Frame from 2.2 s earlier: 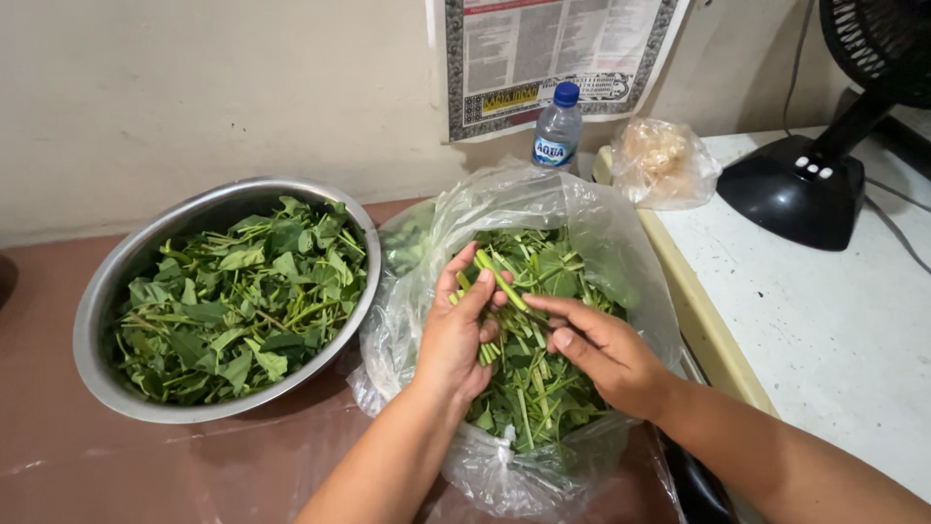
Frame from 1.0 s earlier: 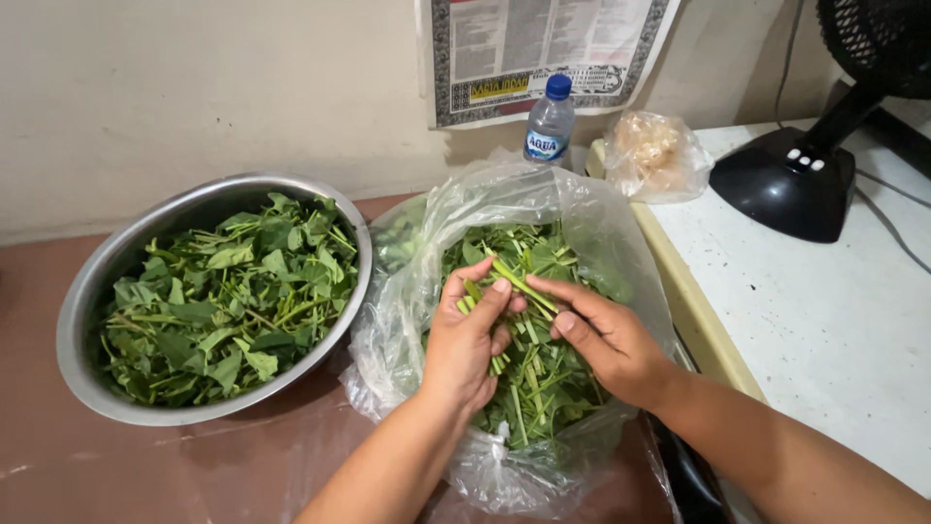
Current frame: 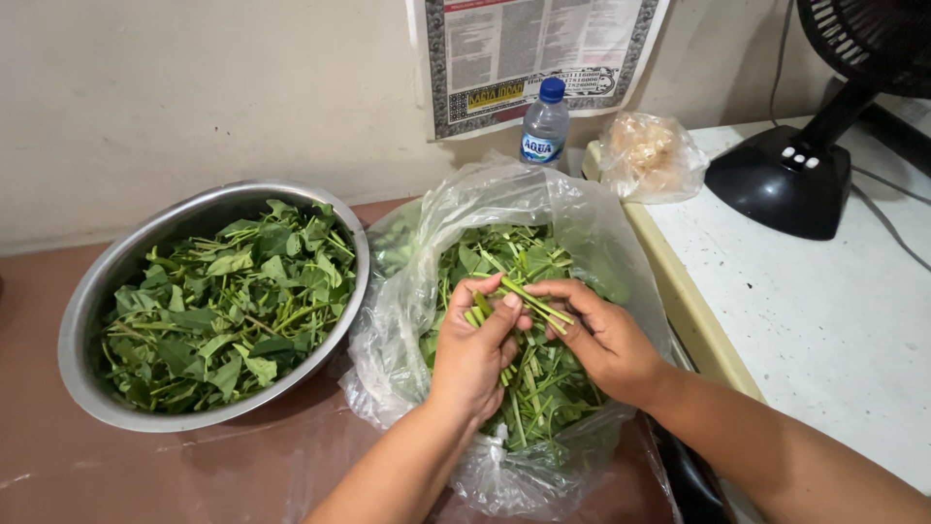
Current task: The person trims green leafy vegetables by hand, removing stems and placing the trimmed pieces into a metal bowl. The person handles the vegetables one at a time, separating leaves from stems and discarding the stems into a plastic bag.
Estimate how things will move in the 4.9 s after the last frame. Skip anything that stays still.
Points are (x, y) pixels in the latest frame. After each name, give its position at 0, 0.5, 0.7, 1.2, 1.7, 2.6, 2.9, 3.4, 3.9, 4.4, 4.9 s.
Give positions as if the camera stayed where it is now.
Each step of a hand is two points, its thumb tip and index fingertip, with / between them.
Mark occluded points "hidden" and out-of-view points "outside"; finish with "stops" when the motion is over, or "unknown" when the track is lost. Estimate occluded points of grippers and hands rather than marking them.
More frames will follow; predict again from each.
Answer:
small black knife: (538, 300) (541, 300) (555, 290) (575, 293) (533, 313) (529, 315) (529, 316) (540, 316) (535, 309) stops
bunch of green stems: (505, 309) (509, 320) (477, 315) (479, 314) (475, 297) (474, 300) (477, 305) (484, 296) (490, 305) stops
left hand: (512, 299)/(503, 281) (528, 312)/(521, 295) (509, 297)/(495, 280) (479, 286)/(482, 287) (472, 272)/(474, 258) (470, 273)/(472, 262) (476, 278)/(480, 274) (485, 282)/(480, 261) (489, 288)/(479, 279) (499, 294)/(489, 284) (495, 290)/(491, 286)
right hand: (552, 320)/(531, 291) (557, 312)/(539, 286) (572, 304)/(551, 266) (553, 319)/(547, 293) (553, 330)/(520, 300) (551, 340)/(518, 301) (549, 340)/(520, 305) (553, 337)/(530, 307) (552, 332)/(525, 297) (551, 327)/(529, 295) (558, 328)/(531, 292)

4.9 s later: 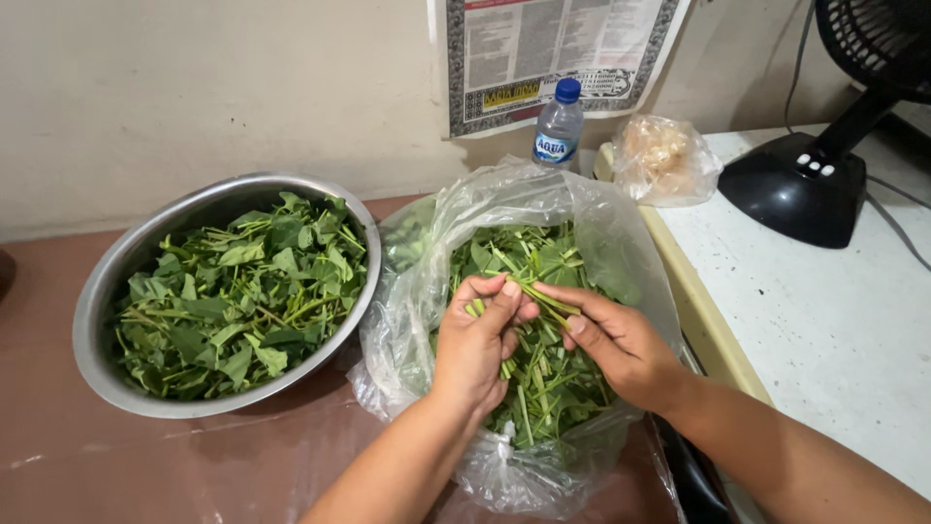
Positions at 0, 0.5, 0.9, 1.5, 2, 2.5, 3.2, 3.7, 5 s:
small black knife: (547, 300) (547, 298) (548, 298) (548, 300) (570, 302) (561, 326) (614, 271) (613, 282) (556, 309)
bunch of green stems: (505, 303) (512, 312) (517, 310) (515, 313) (477, 312) (515, 342) (550, 312) (556, 325) (507, 308)
left hand: (508, 288)/(504, 284) (520, 298)/(518, 294) (523, 297)/(521, 298) (545, 307)/(536, 300) (502, 282)/(505, 271) (476, 278)/(507, 260) (530, 298)/(548, 274) (553, 324)/(551, 294) (508, 291)/(494, 260)
right hand: (571, 326)/(544, 291) (567, 327)/(541, 293) (569, 320)/(546, 292) (569, 316)/(555, 298) (583, 307)/(559, 270) (539, 348)/(546, 309) (587, 296)/(575, 281) (585, 306)/(581, 274) (567, 329)/(540, 300)

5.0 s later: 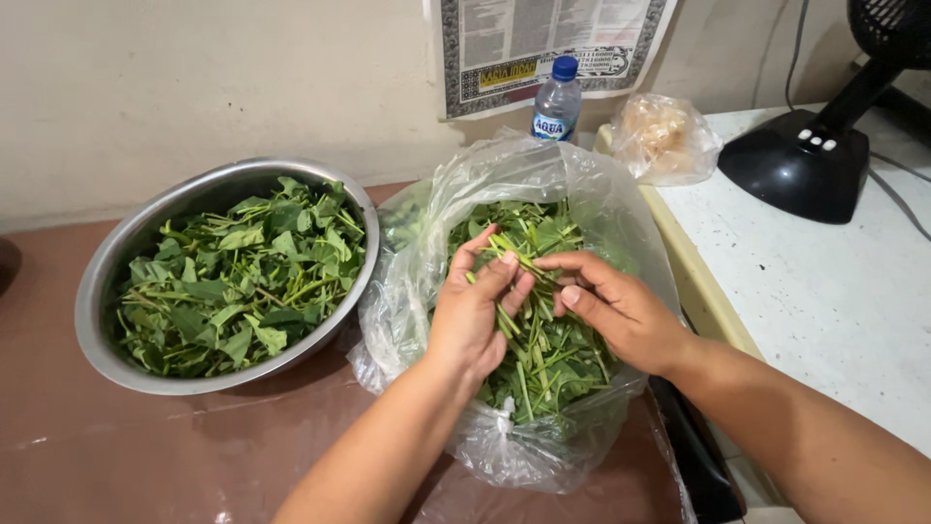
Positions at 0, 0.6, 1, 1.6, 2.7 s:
small black knife: (554, 274) (550, 262) (552, 267) (565, 249) (562, 256)
bunch of green stems: (506, 277) (526, 279) (533, 286) (486, 271) (447, 233)
left hand: (507, 259)/(494, 229) (524, 269)/(514, 233) (545, 279)/(542, 249) (512, 267)/(519, 254) (449, 230)/(450, 212)
right hand: (565, 293)/(538, 266) (565, 288)/(542, 252) (567, 282)/(549, 259) (585, 264)/(569, 244) (579, 271)/(551, 250)

